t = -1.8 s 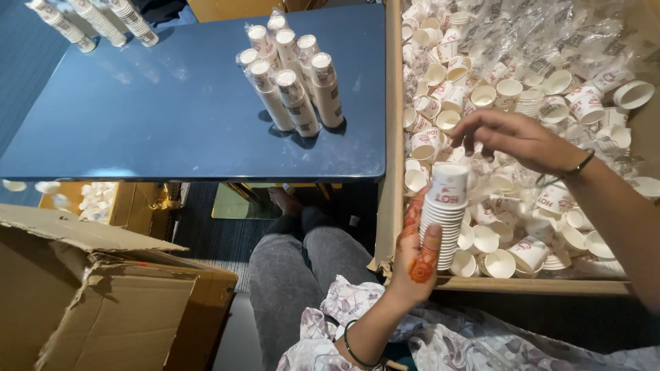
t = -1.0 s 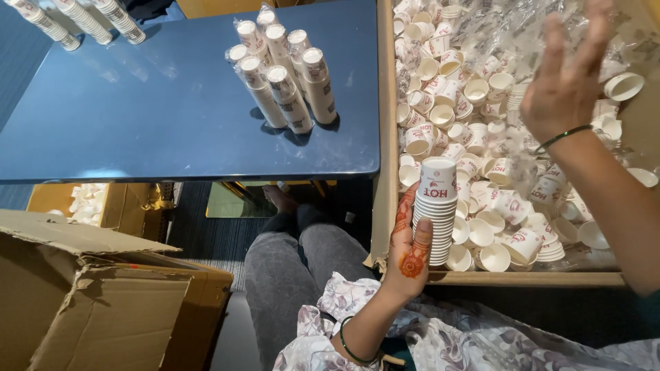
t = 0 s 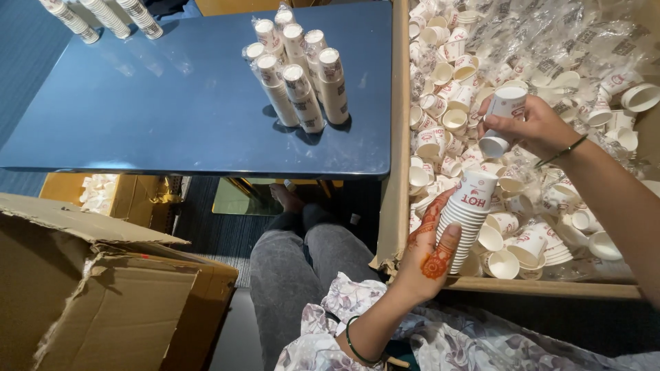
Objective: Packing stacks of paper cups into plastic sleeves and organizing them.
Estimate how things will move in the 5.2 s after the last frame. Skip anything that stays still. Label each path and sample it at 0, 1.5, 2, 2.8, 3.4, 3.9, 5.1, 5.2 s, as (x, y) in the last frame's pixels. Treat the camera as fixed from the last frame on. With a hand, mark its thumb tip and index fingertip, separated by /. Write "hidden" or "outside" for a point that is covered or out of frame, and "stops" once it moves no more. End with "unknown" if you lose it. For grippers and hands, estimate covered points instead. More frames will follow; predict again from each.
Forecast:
tall stack of paper cups: (463, 218) (470, 217) (468, 214) (462, 213) (448, 205) stops
pair of white paper cups: (502, 118) (475, 155) (502, 153) (481, 157) (454, 169) (461, 176) hidden hidden
left hand: (458, 224)/(457, 190) (466, 221)/(463, 190) (462, 220)/(459, 188) (460, 219)/(450, 194) (444, 213)/(446, 190) stops
right hand: (492, 121)/(481, 114) (471, 172)/(453, 154) (495, 180)/(473, 163) (492, 175)/(445, 184) (464, 186)/(426, 177) (466, 194)/(459, 183) (469, 147)/(438, 153) (461, 173)/(446, 165)

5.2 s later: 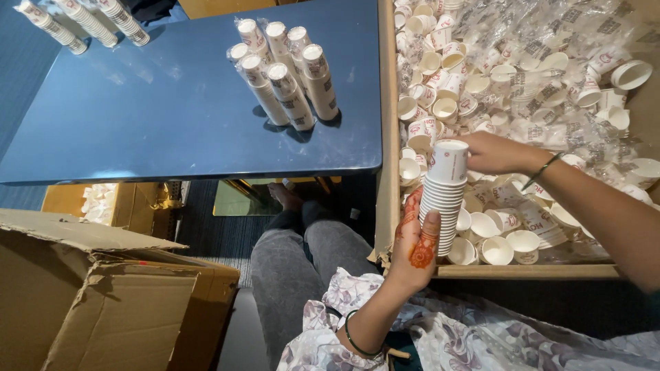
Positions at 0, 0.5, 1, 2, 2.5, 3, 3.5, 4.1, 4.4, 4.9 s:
tall stack of paper cups: (443, 197) (447, 200) (456, 201) (461, 193) (448, 193) (452, 187) (460, 189) (463, 192) (469, 195) (467, 185)
pair of white paper cups: hidden hidden (496, 118) (462, 132) (459, 142) (460, 144) (467, 146) (471, 152) hidden hidden
white paper cup: hidden hidden hidden hidden hidden hidden hidden (491, 126) (489, 136) (470, 150)
left hand: (435, 210)/(436, 184) (438, 213)/(442, 187) (447, 214)/(445, 189) (448, 208)/(449, 189) (433, 203)/(441, 183) (437, 206)/(445, 182) (440, 208)/(447, 186) (447, 209)/(448, 189) (453, 212)/(453, 191) (451, 214)/(448, 185)
right hand: (454, 163)/(439, 156) (450, 184)/(443, 175) (506, 99)/(473, 112) (477, 132)/(492, 142) (521, 136)/(520, 146) (480, 193)/(479, 186) (465, 177)/(452, 149) (505, 129)/(472, 117) (500, 146)/(468, 120) (521, 114)/(464, 80)

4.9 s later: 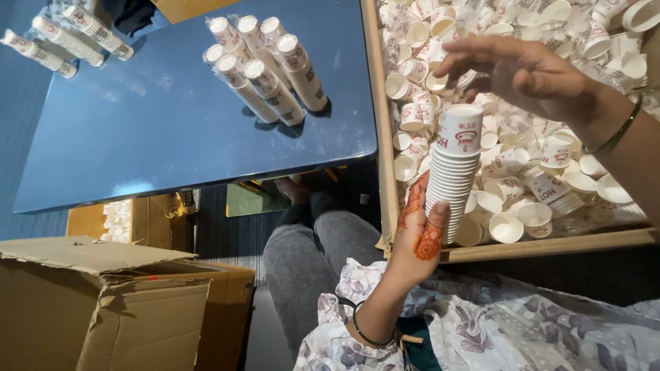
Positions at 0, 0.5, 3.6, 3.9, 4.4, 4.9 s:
tall stack of paper cups: (454, 172) (433, 171) (313, 116) (313, 116) (313, 116) (336, 112)
clear printed plastic sleeve: hidden hidden hidden (426, 151) (398, 114) (380, 36)
white paper cup: (460, 129) (429, 123) hidden hidden hidden hidden
left hand: (445, 200)/(442, 169) (425, 195)/(427, 168) (402, 155)/(370, 114) (387, 169)/(347, 132) (328, 140)/(303, 127) (336, 106)/(322, 85)
right hand: (510, 85)/(446, 53) (452, 105)/(431, 95) unknown

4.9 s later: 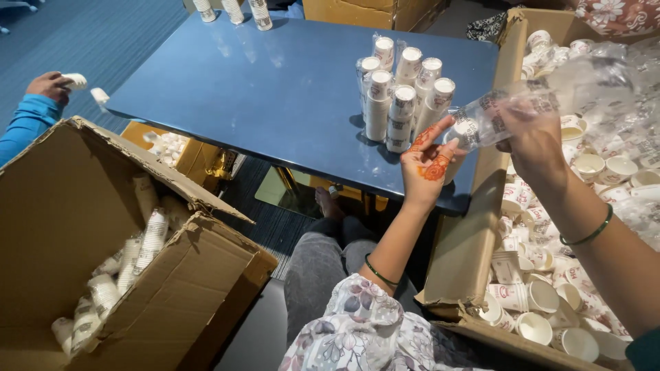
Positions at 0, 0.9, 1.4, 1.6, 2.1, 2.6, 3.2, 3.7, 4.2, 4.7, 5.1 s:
tall stack of paper cups: (457, 149) (419, 186) (493, 304) (504, 301) (488, 310) (486, 341) (472, 317) (477, 333) (430, 304) (404, 288) (417, 222)
clear printed plastic sleeve: (531, 105) (414, 189) (493, 305) (504, 302) (490, 308) (486, 336) (473, 318) (478, 333) (430, 306) (404, 291) (416, 223)
left hand: (454, 144)/(450, 121) (435, 200)/(426, 183) (437, 230)/(447, 208) (437, 235)/(449, 210) (448, 237)/(456, 238) (469, 263)/(469, 246) (417, 234)/(423, 230) (455, 248)/(464, 249) (405, 216)/(427, 232) (398, 212)/(418, 215) (443, 252)/(410, 207)
right hand: (499, 128)/(489, 115) (441, 155)/(439, 163) (471, 199)/(458, 207) (478, 194)/(464, 208) (483, 204)/(470, 212) (497, 182)/(488, 191) (453, 239)/(447, 224) (462, 232)/(452, 227) (447, 232)/(435, 244) (439, 259)/(421, 240) (460, 211)/(441, 209)

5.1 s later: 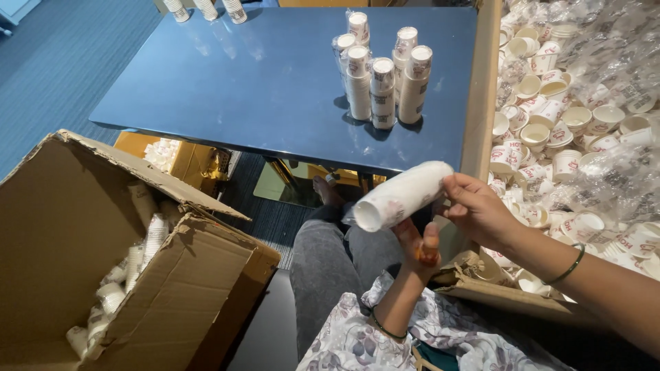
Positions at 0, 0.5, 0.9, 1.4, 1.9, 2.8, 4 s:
tall stack of paper cups: (402, 196) (360, 141) (366, 101) stops
clear printed plastic sleeve: (400, 197) (360, 141) (366, 101) stops
left hand: (430, 223)/(395, 183) (384, 147)/(350, 144) (380, 135)/(350, 125) (542, 224)/(533, 206) (532, 249)/(523, 238) (511, 214)/(505, 189) (509, 198)/(495, 168)
right hand: (448, 182)/(429, 183) (422, 207)/(413, 191) (424, 208)/(415, 194) (503, 124)/(504, 112) (499, 175)/(517, 182) (505, 206)/(505, 171) (519, 202)/(529, 158)

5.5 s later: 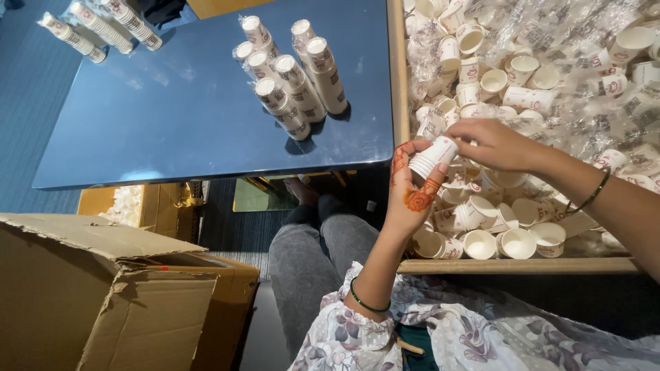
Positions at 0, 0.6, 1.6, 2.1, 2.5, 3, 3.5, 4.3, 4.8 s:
short stack of paper cups: (433, 159) (430, 163) (429, 161) (424, 163) (439, 162) (462, 185) (458, 167) (446, 171) (445, 175)
white paper cup: hidden (449, 129) (440, 154) (432, 157) hidden hidden hidden hidden hidden
white paper cup: hidden hidden hidden (463, 125) (451, 147) (475, 175) hidden hidden hidden
white paper cup: hidden hidden hidden hidden hidden hidden (474, 119) (454, 156) (449, 157)
left hand: (443, 165)/(429, 145) (437, 165)/(423, 150) (426, 161)/(420, 147) (417, 160)/(419, 146) (440, 167)/(431, 140) (458, 180)/(460, 176) (463, 177)/(450, 155) (444, 168)/(444, 149) (429, 163)/(448, 165)
right hand: (454, 143)/(443, 138) (467, 134)/(471, 132) (463, 185)/(451, 186) (467, 140)/(440, 125) (454, 168)/(422, 147) (504, 210)/(495, 194) (480, 141)/(487, 110) (458, 179)/(432, 142) (442, 210)/(433, 199)

